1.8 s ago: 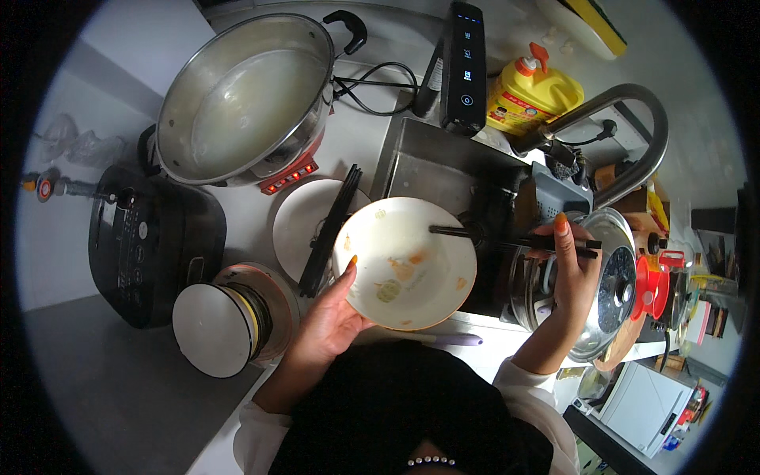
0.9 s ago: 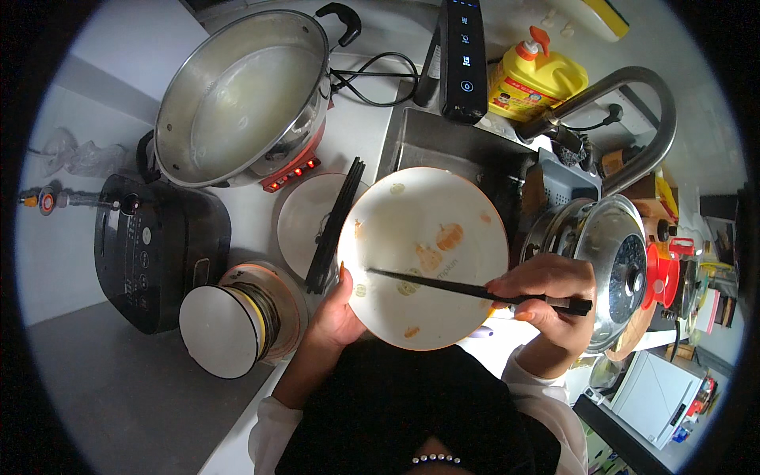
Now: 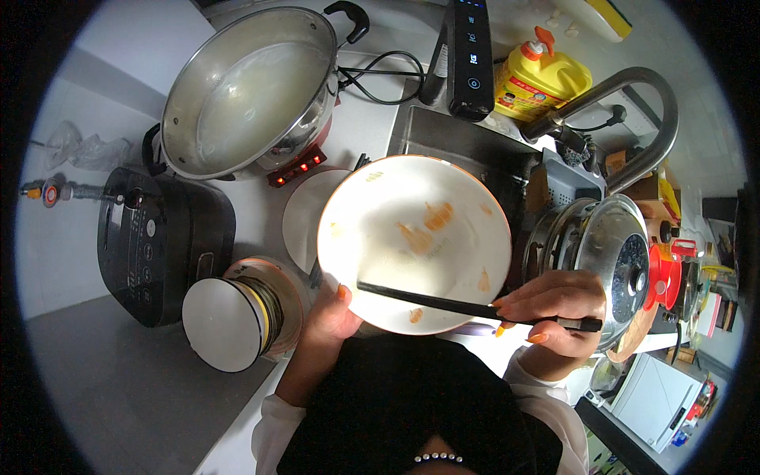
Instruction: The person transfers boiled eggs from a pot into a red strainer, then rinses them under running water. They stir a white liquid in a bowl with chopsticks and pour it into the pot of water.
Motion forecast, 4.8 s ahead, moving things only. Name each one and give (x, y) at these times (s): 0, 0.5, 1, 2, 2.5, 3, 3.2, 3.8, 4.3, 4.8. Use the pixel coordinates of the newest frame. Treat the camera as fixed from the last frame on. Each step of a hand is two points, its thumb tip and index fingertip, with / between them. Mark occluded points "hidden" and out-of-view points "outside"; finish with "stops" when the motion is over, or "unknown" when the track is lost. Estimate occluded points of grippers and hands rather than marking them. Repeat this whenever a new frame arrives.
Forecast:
white bowl with pumpkin pattern: (414, 245) (402, 230) (386, 217) (386, 222) (380, 221) (381, 241) (384, 247) (385, 252) (385, 251) (375, 240)
pair of black chopsticks: (480, 310) (504, 288) (519, 286) (512, 232) (513, 233) (516, 226) (507, 213) (512, 233) (503, 217) (514, 240)
left hand: (344, 290)/(368, 242) (351, 294)/(351, 233) (343, 275)/(339, 234) (343, 260)/(346, 230) (348, 267)/(338, 232) (349, 271)/(344, 238) (355, 275)/(347, 239) (351, 276)/(349, 244) (349, 273)/(348, 243) (333, 267)/(336, 239)
right hand: (539, 339)/(519, 314) (544, 310)/(533, 291) (557, 300)/(548, 291) (543, 249)/(540, 238) (549, 249)/(545, 240) (565, 225)/(553, 220) (564, 214)/(549, 212) (562, 210)/(549, 213) (560, 205)/(545, 206) (561, 215)/(545, 219)

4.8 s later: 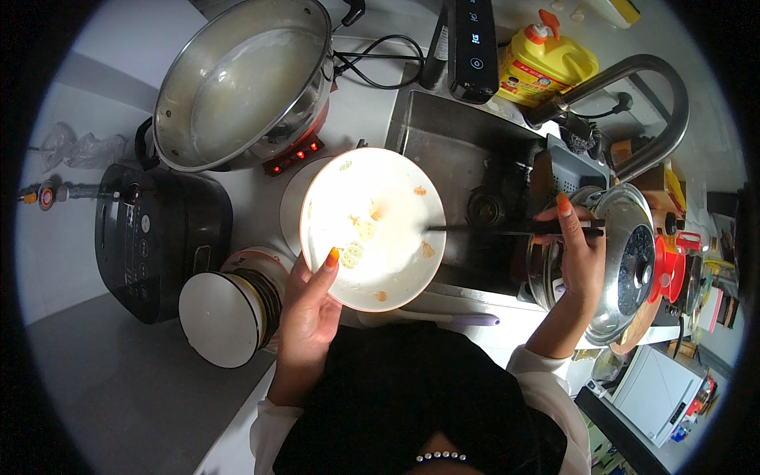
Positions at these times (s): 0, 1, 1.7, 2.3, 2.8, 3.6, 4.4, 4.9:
white bowl with pumpkin pattern: (373, 229) (364, 212) (367, 210) (385, 216) (410, 226) (412, 234) stops
pair of black chopsticks: (518, 228) (516, 252) (500, 286) (506, 289) (483, 302) (487, 314) (478, 294) (507, 311)
left hand: (330, 258)/(333, 229) (325, 258)/(324, 222) (313, 280)/(324, 231) (312, 279)/(343, 231) (328, 270)/(363, 231) (328, 279)/(364, 236) (334, 286)/(368, 239) (332, 286)/(367, 238)
right hand: (566, 204)/(549, 207) (570, 244)/(555, 239) (570, 283)/(556, 281) (561, 292)/(547, 287) (544, 324)/(524, 309) (548, 338)/(526, 324) (544, 320)/(520, 301) (562, 336)/(542, 321)

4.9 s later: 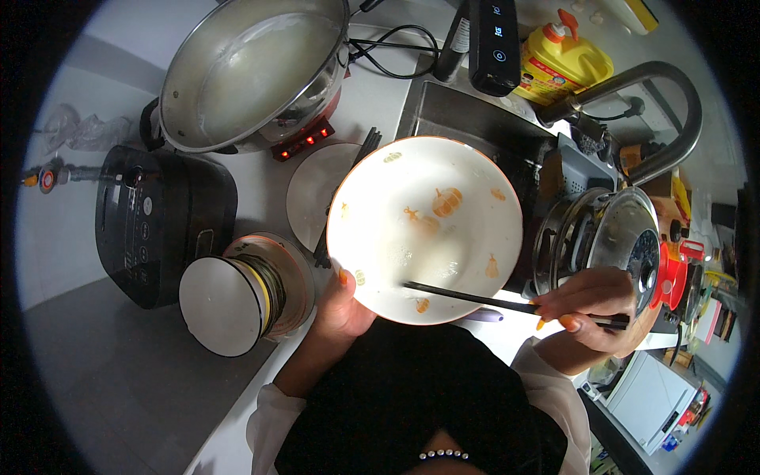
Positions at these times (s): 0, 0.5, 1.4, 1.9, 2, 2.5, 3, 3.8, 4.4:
white bowl with pumpkin pattern: (424, 230) (434, 237) (436, 238) (437, 239) (437, 239) (439, 242) (440, 245) (436, 246) (419, 237)
pair of black chopsticks: (518, 306) (495, 257) (491, 256) (504, 237) (494, 248) (489, 271) (494, 268) (496, 280) (497, 228)
left hand: (340, 275)/(376, 227) (358, 254)/(389, 226) (358, 247)/(392, 226) (358, 247)/(392, 227) unknown
right hand: (571, 334)/(552, 318) (535, 293)/(522, 277) (522, 273)/(518, 261) (532, 263)/(526, 253) (528, 267)/(523, 256) (532, 287)/(518, 276) (539, 289)/(528, 277) (537, 294)/(527, 283) (521, 248)/(519, 236)

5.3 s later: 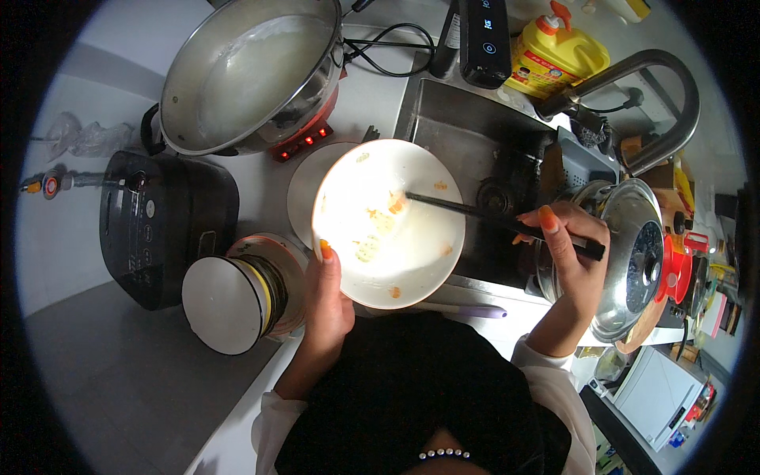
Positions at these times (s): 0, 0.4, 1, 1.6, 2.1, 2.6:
white bowl with pumpkin pattern: (388, 224) (402, 229) (386, 221) (383, 225) (380, 233) (372, 225)
pair of black chopsticks: (507, 221) (496, 220) (512, 268) (487, 304) (492, 314) (513, 289)
left hand: (325, 249)/(340, 226) (317, 242)/(352, 216) (294, 255)/(327, 218) (291, 271)/(322, 224) (287, 288)/(312, 231) (280, 284)/(305, 228)
right hand: (542, 220)/(532, 218) (528, 224)/(521, 220) (560, 267)/(541, 262) (550, 317)/(525, 306) (550, 327)/(530, 316) (555, 313)/(540, 295)

